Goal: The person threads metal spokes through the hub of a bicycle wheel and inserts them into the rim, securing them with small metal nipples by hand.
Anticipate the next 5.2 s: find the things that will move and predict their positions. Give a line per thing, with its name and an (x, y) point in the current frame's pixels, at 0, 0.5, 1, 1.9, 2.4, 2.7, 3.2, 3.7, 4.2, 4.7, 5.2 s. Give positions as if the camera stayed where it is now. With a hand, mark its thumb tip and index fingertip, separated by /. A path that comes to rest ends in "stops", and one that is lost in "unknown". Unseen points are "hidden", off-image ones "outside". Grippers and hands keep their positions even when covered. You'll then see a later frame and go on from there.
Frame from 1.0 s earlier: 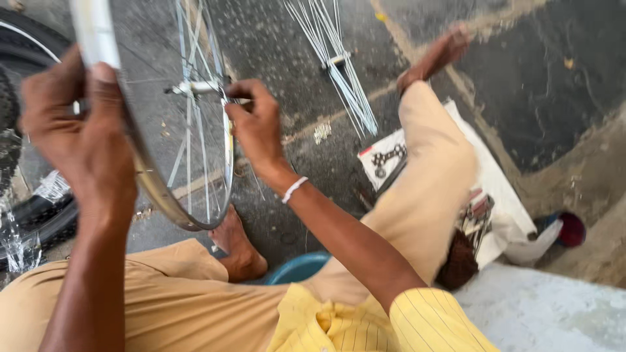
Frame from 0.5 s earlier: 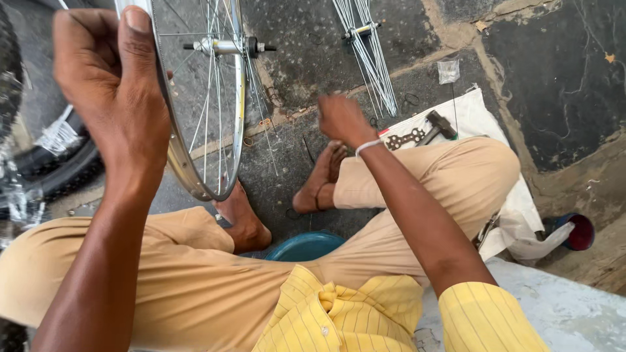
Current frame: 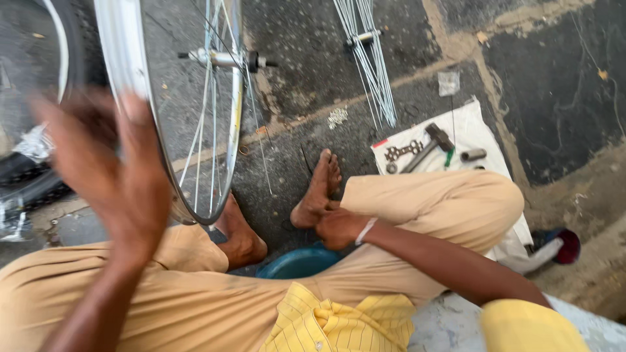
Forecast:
silver spoked bicycle wheel: (191, 68) (190, 47) (211, 41) (199, 58) (206, 53) (198, 39) (194, 33) (199, 37) (204, 40) (177, 62) (173, 66)
left hand: (127, 109)/(132, 128) (227, 80)/(172, 50) (250, 91)/(198, 50) (245, 94)/(197, 57) (245, 105)/(199, 35) (238, 104)/(194, 52) (249, 127)/(211, 95) (258, 141)/(221, 100) (263, 138)/(233, 107) (261, 124)/(219, 73) (260, 126)/(221, 76)
right hand: (322, 237)/(318, 231) (261, 111)/(261, 97) (233, 88)/(234, 54) (246, 93)/(250, 100) (245, 77)/(238, 48) (355, 96)/(356, 103) (354, 113)/(351, 106) (347, 110)/(347, 107) (338, 54)/(339, 62) (205, 74)/(163, 39) (210, 97)/(176, 41)

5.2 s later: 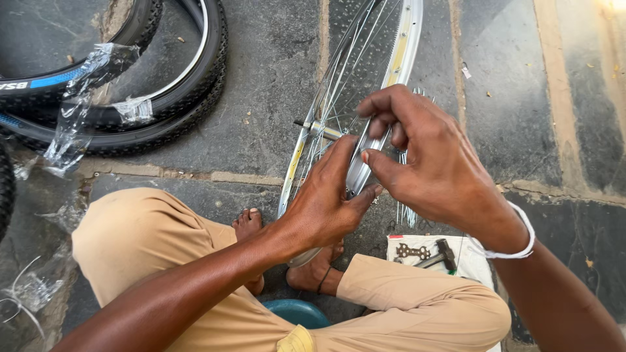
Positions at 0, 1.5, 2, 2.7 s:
silver spoked bicycle wheel: (347, 127) (370, 144) (362, 134) (357, 122)
left hand: (378, 191)/(367, 146) (333, 149)/(330, 130) (342, 191)/(324, 155) (366, 191)/(345, 164)
right hand: (367, 159)/(367, 117) (334, 171)/(322, 155) (409, 133)/(402, 135) (378, 212)/(382, 203)

